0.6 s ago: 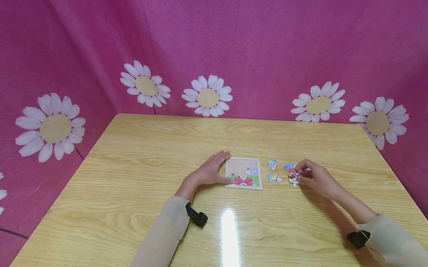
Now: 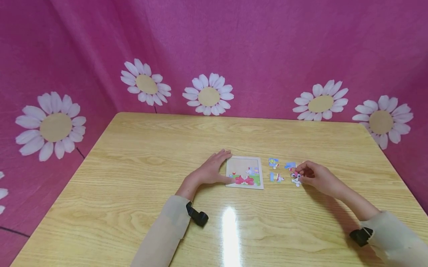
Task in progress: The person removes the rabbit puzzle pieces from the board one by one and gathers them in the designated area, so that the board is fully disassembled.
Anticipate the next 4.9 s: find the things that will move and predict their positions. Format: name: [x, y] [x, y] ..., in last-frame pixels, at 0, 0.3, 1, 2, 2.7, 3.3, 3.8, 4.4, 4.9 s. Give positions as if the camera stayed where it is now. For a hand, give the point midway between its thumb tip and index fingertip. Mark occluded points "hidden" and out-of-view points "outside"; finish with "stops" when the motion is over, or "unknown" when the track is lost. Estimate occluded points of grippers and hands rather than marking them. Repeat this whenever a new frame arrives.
pale blue puzzle piece: [253, 171] [253, 171] [253, 171] [253, 172] [254, 171] [253, 170] [258, 169] [275, 170] [292, 173]
right hand: [296, 173] [295, 173] [291, 170] [258, 170] [258, 168] [257, 167] [263, 166] [280, 167] [295, 169]

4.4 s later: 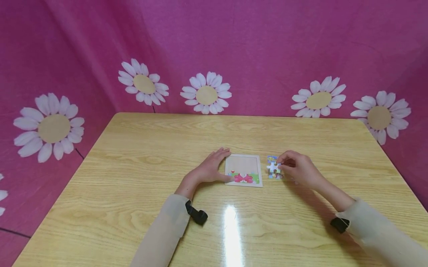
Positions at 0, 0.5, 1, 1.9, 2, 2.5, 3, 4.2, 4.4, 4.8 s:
pale blue puzzle piece: [274, 168] [290, 170] [306, 173] [309, 176] [309, 176] [309, 176] hidden [310, 177] stops
right hand: [278, 164] [293, 166] [309, 168] [313, 171] [312, 171] [311, 171] [292, 169] [236, 173] stops

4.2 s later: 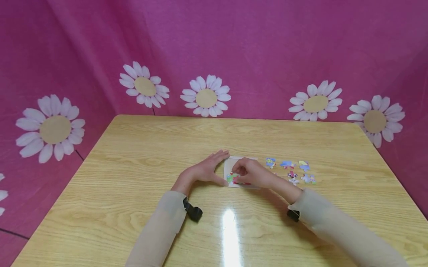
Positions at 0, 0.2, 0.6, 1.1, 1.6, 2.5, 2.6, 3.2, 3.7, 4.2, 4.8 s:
green puzzle piece with tulip: [231, 179] [230, 179] [231, 178] [231, 179] [232, 178] [246, 179] [249, 180] [262, 184] [273, 187] [273, 189] [274, 190]
right hand: [235, 175] [234, 176] [234, 175] [235, 175] [235, 173] [251, 172] [254, 173] [266, 178] [276, 180] [276, 183] [277, 184]

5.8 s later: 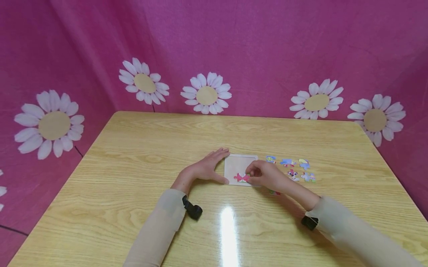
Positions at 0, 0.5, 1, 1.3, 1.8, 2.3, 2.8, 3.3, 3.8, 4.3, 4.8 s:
red rabbit body puzzle piece: [243, 178] [241, 178] [241, 177] [241, 178] [244, 177] [258, 179] [272, 182] [285, 185] [293, 188] stops
right hand: [249, 175] [246, 176] [248, 175] [249, 175] [252, 173] [266, 176] [279, 178] [290, 181] [298, 182] stops

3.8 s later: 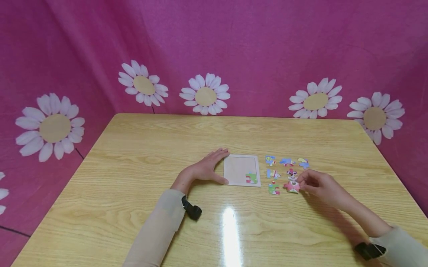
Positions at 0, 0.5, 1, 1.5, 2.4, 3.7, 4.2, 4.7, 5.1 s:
green corner puzzle piece: [251, 178] [251, 178] [251, 178] [251, 178] [251, 178] [252, 178] [253, 177] [264, 178] [276, 180]
right hand: [297, 182] [299, 184] [298, 184] [298, 183] [260, 174] [254, 173] [256, 170] [268, 172] [280, 174]

